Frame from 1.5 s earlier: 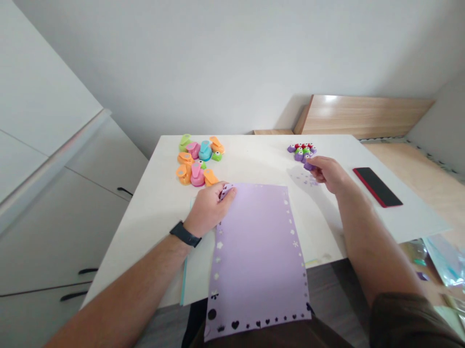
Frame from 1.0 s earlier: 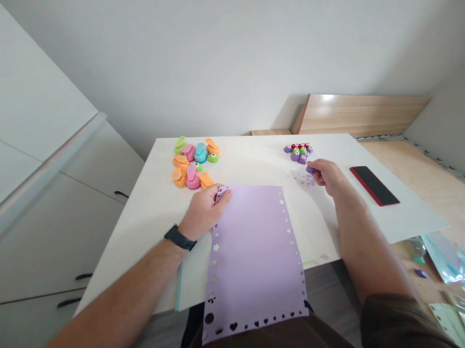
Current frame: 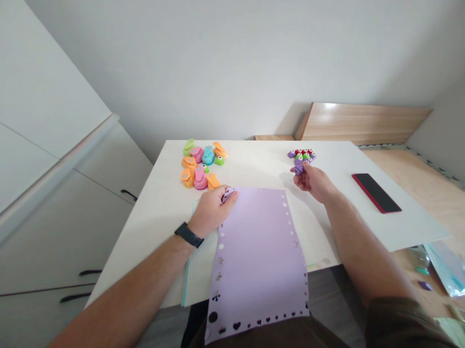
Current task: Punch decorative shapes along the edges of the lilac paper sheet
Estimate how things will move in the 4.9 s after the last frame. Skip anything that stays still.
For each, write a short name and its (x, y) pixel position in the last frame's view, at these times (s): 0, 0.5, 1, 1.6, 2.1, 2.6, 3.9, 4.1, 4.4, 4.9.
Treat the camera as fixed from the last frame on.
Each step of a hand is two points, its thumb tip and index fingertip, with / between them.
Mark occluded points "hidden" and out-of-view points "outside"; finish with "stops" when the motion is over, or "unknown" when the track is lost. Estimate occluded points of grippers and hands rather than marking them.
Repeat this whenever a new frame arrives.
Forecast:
small purple craft punch: (299, 167) (288, 164) stops
small green craft punch: (206, 170) (206, 170) (206, 170) (208, 167) (216, 166) (262, 177) (266, 190) stops
right hand: (303, 159)/(294, 172) (287, 158)/(288, 164) (275, 160)/(281, 153) (208, 170)/(202, 164) (220, 167)/(220, 165) (261, 184)/(261, 172) (267, 198)/(259, 187) stops

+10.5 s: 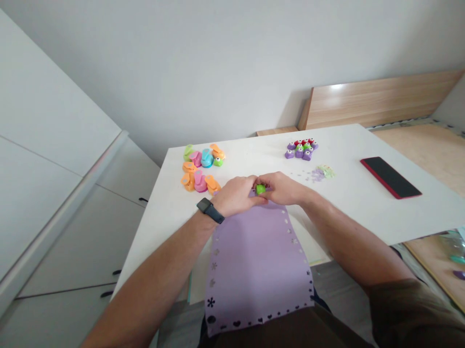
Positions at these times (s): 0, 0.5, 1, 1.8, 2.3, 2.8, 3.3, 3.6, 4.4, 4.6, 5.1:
left hand: (266, 201)/(262, 187) (264, 200)/(262, 188) (264, 201)/(262, 188) (257, 200)/(252, 188) (249, 189)/(248, 193) (249, 190)/(248, 193) (250, 190)/(249, 193) (255, 195)/(253, 189) (261, 203)/(258, 190) stops

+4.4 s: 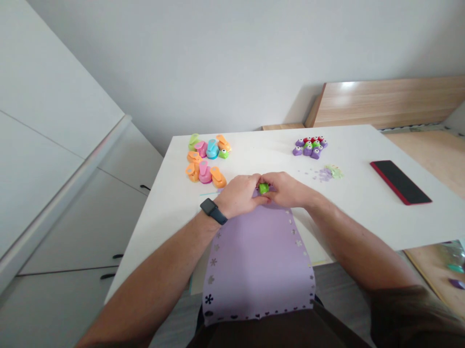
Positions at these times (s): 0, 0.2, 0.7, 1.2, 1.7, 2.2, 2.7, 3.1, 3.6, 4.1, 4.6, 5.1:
small green craft punch: (264, 189) (263, 188) (264, 187) (267, 182) (268, 174) (270, 169) (285, 160) (307, 158) (309, 161) (307, 162) (297, 160) (292, 163)
left hand: (268, 199)/(264, 185) (267, 198)/(264, 185) (267, 198)/(265, 184) (258, 193)/(253, 179) (242, 186)/(245, 187) (240, 186)/(243, 187) (243, 188)/(245, 190) stops
right hand: (266, 196)/(259, 191) (265, 196)/(259, 190) (266, 194)/(259, 189) (267, 191)/(261, 183) (268, 179)/(263, 172) (271, 165)/(267, 169) (286, 151)/(286, 164) (306, 150)/(307, 162) (306, 155)/(311, 167) (305, 156)/(309, 166) (297, 159)/(298, 159) (295, 156)/(296, 155)

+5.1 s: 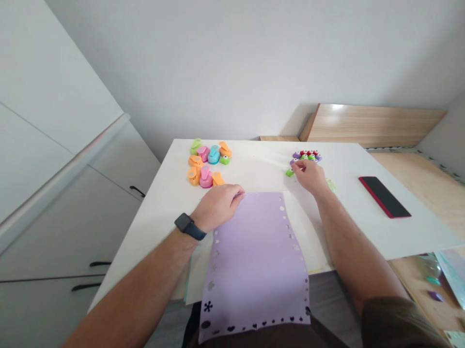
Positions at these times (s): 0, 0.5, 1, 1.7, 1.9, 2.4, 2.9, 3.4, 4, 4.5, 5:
small green craft punch: (225, 159) (225, 159) (225, 159) (230, 167) (241, 168) (273, 176) (269, 180) (266, 188) stops
right hand: (293, 167)/(294, 166) (294, 165)/(295, 163) (264, 170)/(265, 162) (228, 166)/(230, 163) (238, 166)/(244, 165) (270, 181)/(268, 174) (269, 188)/(265, 176) (267, 195)/(262, 186) (266, 198)/(261, 188) stops

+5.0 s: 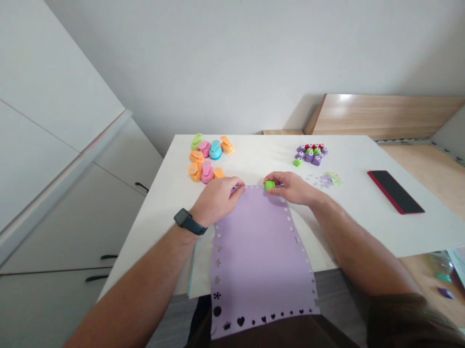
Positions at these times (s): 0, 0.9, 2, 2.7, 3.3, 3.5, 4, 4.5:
left hand: (245, 188)/(246, 189) (276, 198)/(269, 183) (271, 200)/(265, 186) (270, 199)/(266, 185) (270, 198)/(266, 185) (272, 200)/(267, 185) (261, 194)/(256, 185) (253, 189)/(255, 192)
right hand: (269, 192)/(265, 187) (269, 192)/(261, 186) (267, 195)/(260, 190) (267, 195)/(263, 191) (267, 194)/(262, 191) (267, 195)/(261, 191) (267, 192)/(262, 185) (271, 184)/(266, 176)

